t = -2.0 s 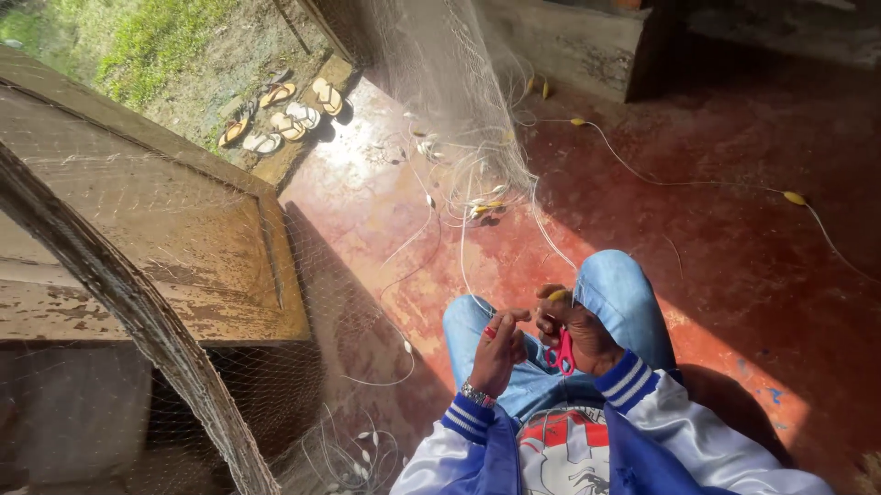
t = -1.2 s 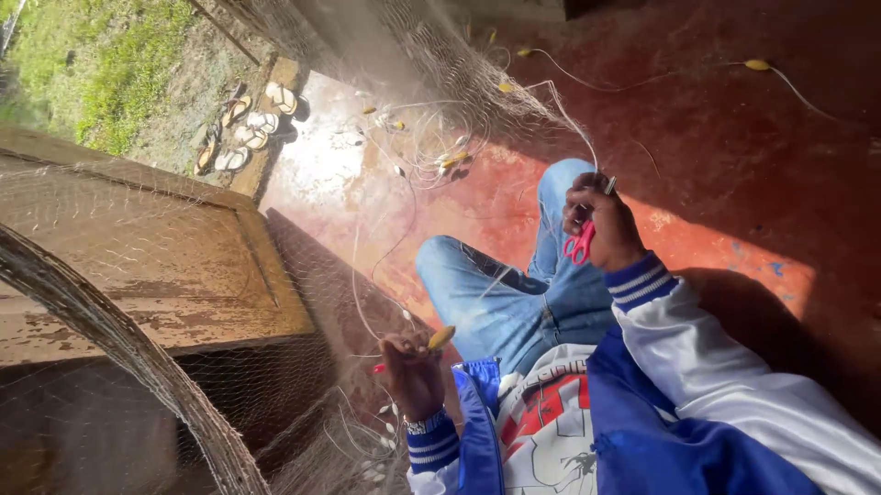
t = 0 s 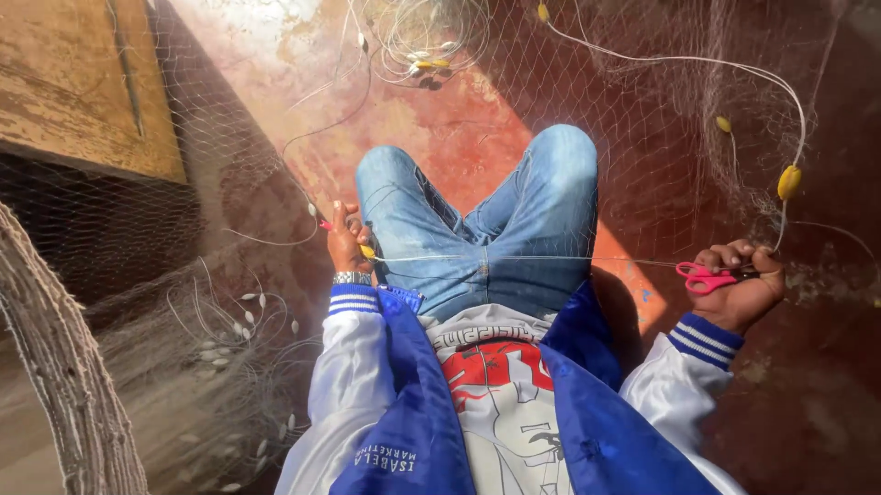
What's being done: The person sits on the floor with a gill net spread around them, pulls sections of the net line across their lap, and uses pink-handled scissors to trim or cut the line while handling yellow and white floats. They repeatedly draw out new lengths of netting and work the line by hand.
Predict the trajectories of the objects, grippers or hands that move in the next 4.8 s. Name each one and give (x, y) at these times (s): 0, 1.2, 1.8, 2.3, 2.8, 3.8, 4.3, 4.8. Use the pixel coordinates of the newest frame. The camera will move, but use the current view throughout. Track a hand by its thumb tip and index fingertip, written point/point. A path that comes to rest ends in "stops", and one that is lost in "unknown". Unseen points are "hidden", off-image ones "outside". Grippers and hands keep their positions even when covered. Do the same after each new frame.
pink-handled scissors: (712, 278) (704, 283) (698, 272) (704, 275) (696, 276) (548, 282) (510, 290) (509, 183)
pink netting needle: (328, 227) (321, 249) (306, 259) (353, 260) (355, 271) (281, 279) (414, 277) (394, 391)
gill net with white line and floats: (530, 257) (494, 220) (495, 259) (500, 238) (518, 293) (558, 196) (478, 235) (478, 202)
left hand: (335, 201)/(354, 210) (322, 225)/(342, 228) (307, 236)/(326, 236) (380, 251)/(356, 258) (389, 267)/(349, 243) (275, 260)/(267, 252) (429, 276)/(457, 273) (420, 404)/(448, 407)
right hand: (756, 256)/(761, 259) (738, 246)/(740, 258) (727, 239)/(734, 256) (742, 244)/(742, 255) (731, 244)/(734, 257) (545, 243)/(551, 237) (492, 245)/(475, 245) (524, 103)/(497, 108)

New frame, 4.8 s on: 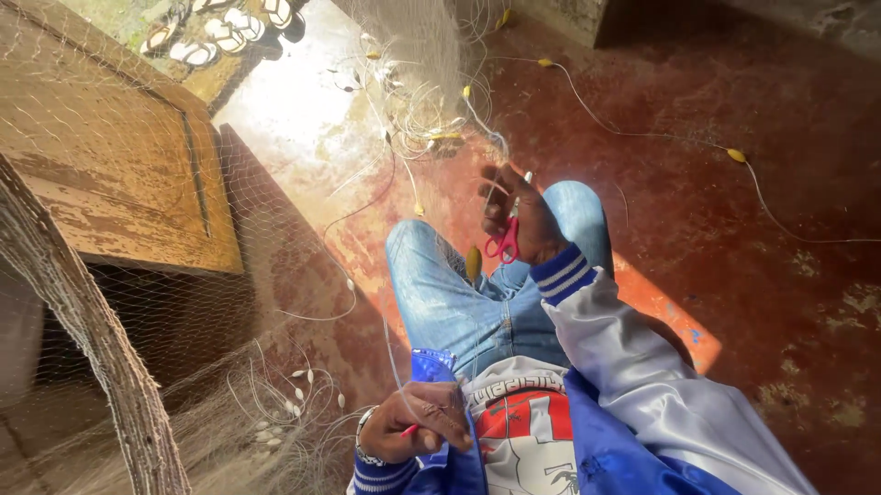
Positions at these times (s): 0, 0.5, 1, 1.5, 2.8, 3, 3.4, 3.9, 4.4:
pink-handled scissors: (508, 235) (715, 278) (752, 327) (738, 319) (769, 319) (763, 319) (742, 321) (529, 333) (495, 338)
pink netting needle: (410, 430) (345, 308) (384, 296) (388, 297) (396, 309) (396, 310) (395, 312) (357, 312) (407, 314)
gill net with white line and floats: (475, 254) (535, 246) (559, 296) (548, 284) (551, 292) (550, 293) (540, 287) (513, 237) (466, 288)
left hand: (433, 440)/(462, 445) (343, 290)/(346, 278) (388, 278)/(394, 269) (385, 280)/(395, 268) (384, 284)/(394, 280) (383, 285)/(393, 281) (377, 287)/(386, 281) (368, 305)/(373, 291) (422, 305)/(439, 301)
right hand: (509, 166)/(488, 174) (783, 227)/(768, 235) (817, 289)/(800, 294) (782, 282)/(770, 288) (791, 281)/(781, 288) (784, 284)/(775, 291) (779, 282)/(769, 289) (524, 281)/(516, 280) (470, 293)/(470, 288)

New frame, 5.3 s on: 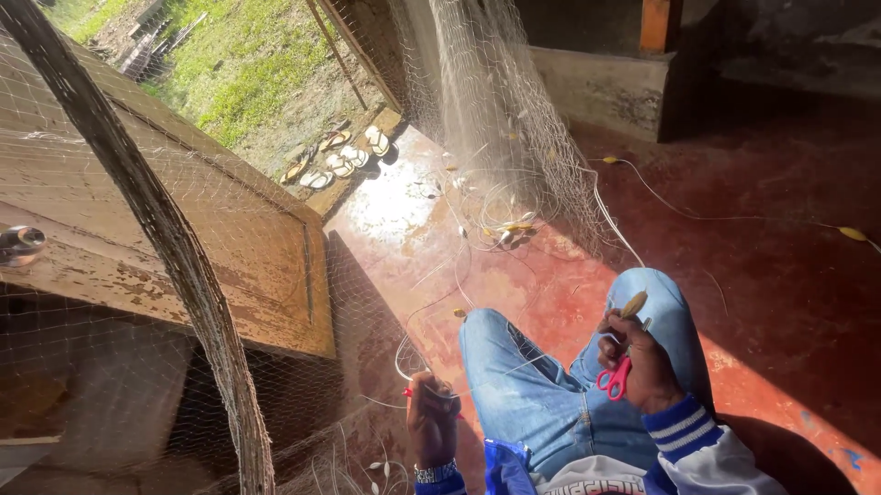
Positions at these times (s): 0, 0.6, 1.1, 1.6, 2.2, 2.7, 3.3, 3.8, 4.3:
pink-handled scissors: (618, 374) (692, 403) (779, 409) (765, 401) (623, 394) (615, 399) stops
pink netting needle: (410, 392) (459, 398) (510, 381) (517, 390) (533, 372) (533, 377) (526, 374) stops
gill net with white line and floats: (530, 362) (573, 376) (643, 374) (646, 368) (577, 359) (567, 369) stops
left hand: (418, 382)/(431, 384) (460, 376)/(469, 376) (517, 367)/(527, 368) (514, 361)/(521, 366) (542, 360)/(554, 354) (556, 376)/(559, 365) (532, 361)/(539, 364) stops
right hand: (613, 320)/(610, 319) (689, 346)/(688, 343) (808, 364)/(806, 357) (793, 350)/(783, 344) (599, 348)/(603, 340) (581, 359)/(587, 350) stops

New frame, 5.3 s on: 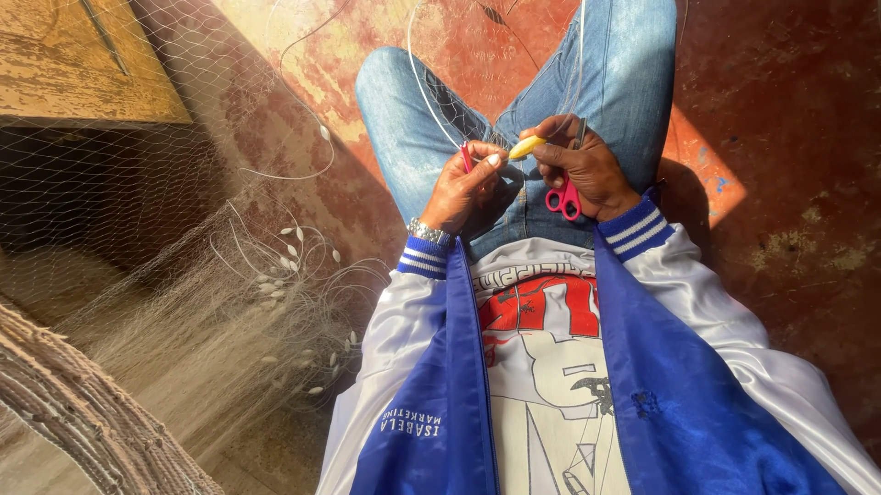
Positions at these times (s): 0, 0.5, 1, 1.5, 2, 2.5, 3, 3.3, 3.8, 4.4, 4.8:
pink-handled scissors: (566, 195) (565, 196) (566, 195) (565, 195) (566, 194) (569, 196) (539, 216) (573, 166) (580, 161) (700, 121) (694, 144)
pink netting needle: (467, 158) (466, 157) (463, 157) (462, 167) (442, 168) (398, 173) (445, 176) (391, 189) (366, 198) (302, 220) (329, 217)
gill net with white line and floats: (508, 155) (508, 156) (507, 156) (505, 154) (493, 154) (473, 152) (487, 164) (481, 138) (460, 134) (495, 130) (501, 134)
left hand: (497, 157)/(502, 152) (496, 155)/(500, 152) (490, 155)/(492, 153) (476, 146)/(483, 147) (430, 137)/(437, 139) (378, 144)/(383, 131) (460, 165)/(471, 153) (360, 168)/(385, 162) (317, 184)/(341, 172) (255, 214)/(278, 207) (281, 200)/(303, 194)
right hand: (534, 150)/(541, 133) (534, 149)/(541, 132) (535, 147)/(542, 132) (537, 145)/(543, 130) (537, 144)/(549, 131) (540, 144)/(554, 135) (501, 156)/(513, 150) (568, 96)/(582, 87) (572, 93)/(587, 80) (745, 49)/(780, 50) (747, 82)/(764, 80)

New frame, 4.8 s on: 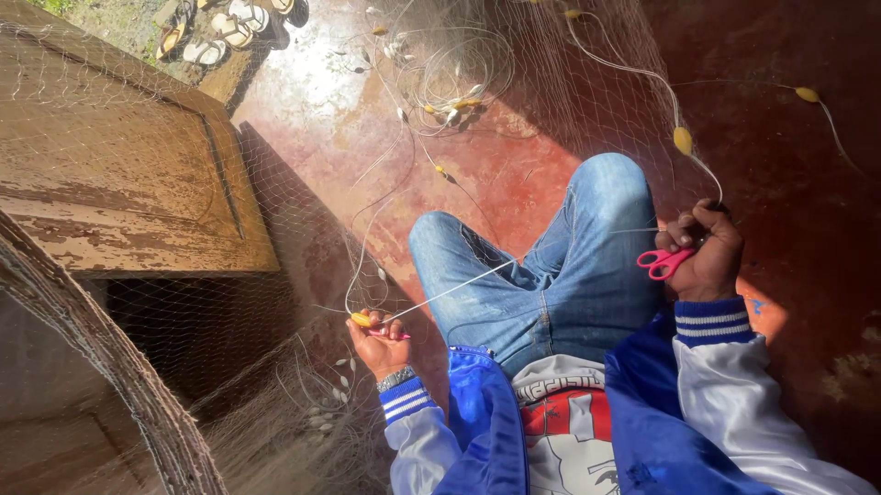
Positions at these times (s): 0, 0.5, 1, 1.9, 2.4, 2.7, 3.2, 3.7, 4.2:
pink-handled scissors: (669, 258) (755, 255) (770, 258) (681, 285) (596, 300) (588, 290) (574, 293) stops
pink netting needle: (383, 333) (437, 312) (415, 293) (420, 298) (502, 243) (478, 241) (461, 245) (451, 246) (447, 253)
gill net with white line and floats: (516, 260) (577, 244) (571, 239) (518, 197) (548, 214) (522, 209) (515, 252) (514, 248) (509, 244)
left hand: (347, 319)/(364, 314) (398, 283)/(418, 280) (412, 276)/(416, 279) (408, 276)/(410, 267) (507, 229)/(525, 217) (489, 227)/(495, 218) (469, 230)/(472, 223) (457, 232)/(463, 231) (458, 241)/(457, 242)
right hand: (693, 213)/(705, 211) (807, 219)/(821, 214) (822, 218)/(840, 213) (710, 231)/(714, 223) (581, 248)/(587, 238) (564, 245)/(572, 237) (546, 253)/(555, 242) stops

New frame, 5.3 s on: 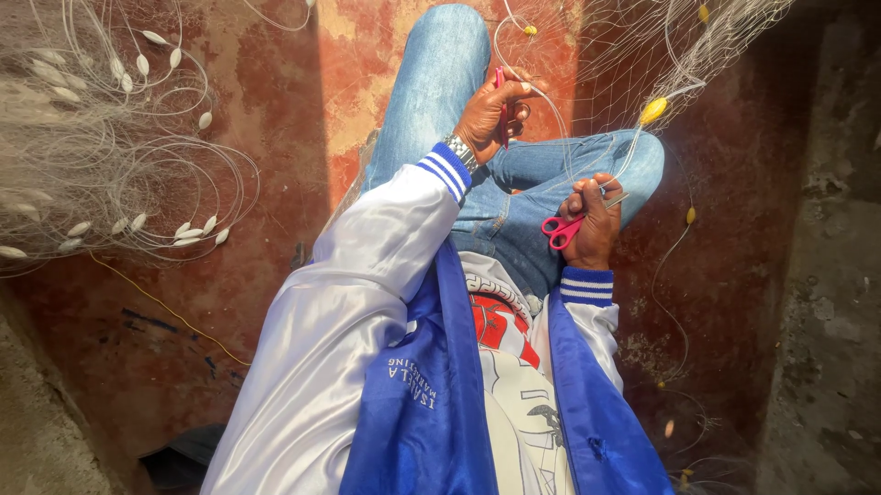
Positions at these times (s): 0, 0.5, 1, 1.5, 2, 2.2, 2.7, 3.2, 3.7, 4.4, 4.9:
pink-handled scissors: (566, 228) (567, 227) (566, 228) (566, 229) (565, 228) (565, 228) (565, 230) (570, 230) (609, 220) (602, 222) (576, 213)
pink netting needle: (501, 104) (501, 104) (510, 106) (505, 102) (510, 102) (508, 101) (505, 103) (502, 109) (496, 104) (452, 101) (364, 82)
gill net with white line and floats: (564, 135) (564, 134) (556, 144) (568, 137) (568, 135) (569, 137) (557, 145) (554, 164) (584, 138) (558, 142) (509, 126)
left hand: (530, 90)/(521, 83) (531, 89)/(520, 82) (538, 88)/(534, 83) (543, 98)/(518, 91) (549, 98)/(521, 93) (547, 101)/(521, 90) (539, 105)/(525, 88) (528, 95)/(521, 82) (521, 93)/(512, 79) (456, 60)/(448, 42) (354, 40)/(345, 29)
right hand: (589, 182)/(598, 182) (589, 182)/(598, 182) (588, 181)/(597, 181) (588, 181)/(598, 181) (589, 180)/(597, 180) (589, 181)/(598, 180) (588, 181)/(597, 181) (585, 182)/(594, 181) (653, 181)/(659, 187) (671, 181)/(653, 172) (604, 164)/(607, 155)

